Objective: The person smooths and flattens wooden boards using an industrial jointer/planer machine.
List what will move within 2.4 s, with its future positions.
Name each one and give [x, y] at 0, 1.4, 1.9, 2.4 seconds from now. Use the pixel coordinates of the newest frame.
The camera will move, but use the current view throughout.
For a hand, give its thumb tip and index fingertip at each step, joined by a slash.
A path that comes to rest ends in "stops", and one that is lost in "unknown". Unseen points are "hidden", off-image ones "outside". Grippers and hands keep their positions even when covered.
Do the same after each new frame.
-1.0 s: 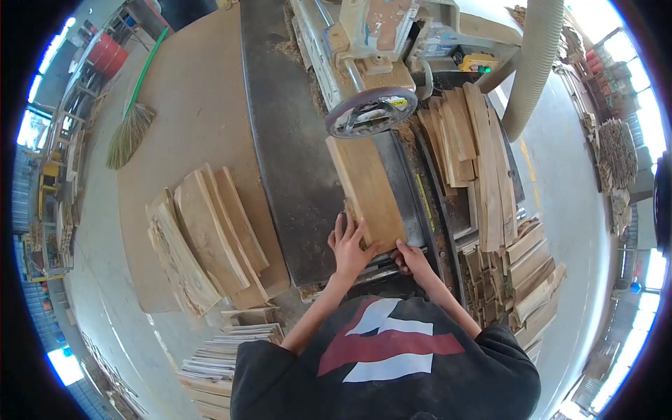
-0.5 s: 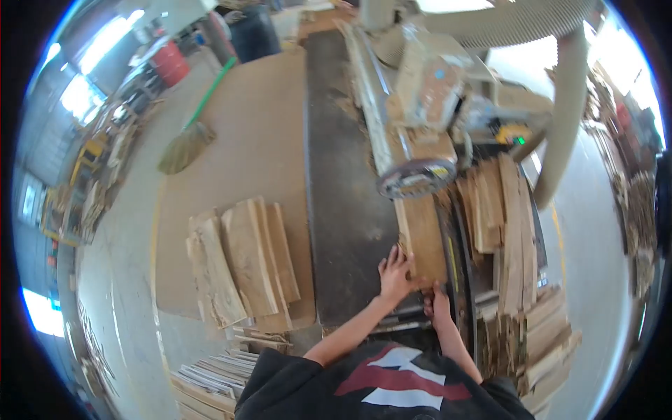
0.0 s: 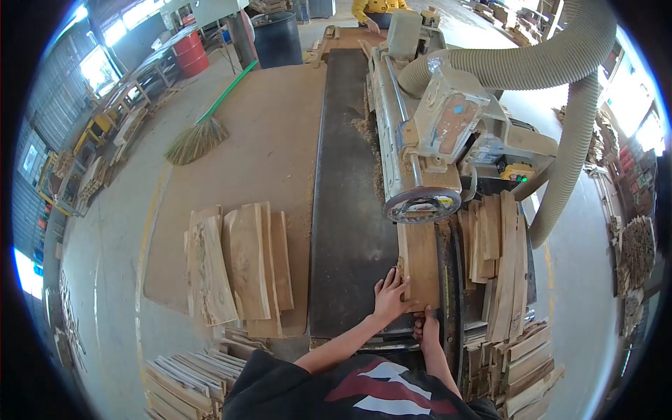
flat wooden board: [418, 252] [420, 230] stops
left hand: [417, 302]/[408, 277] [414, 261]/[397, 243] stops
right hand: [429, 306]/[417, 317] [428, 266]/[417, 276] stops

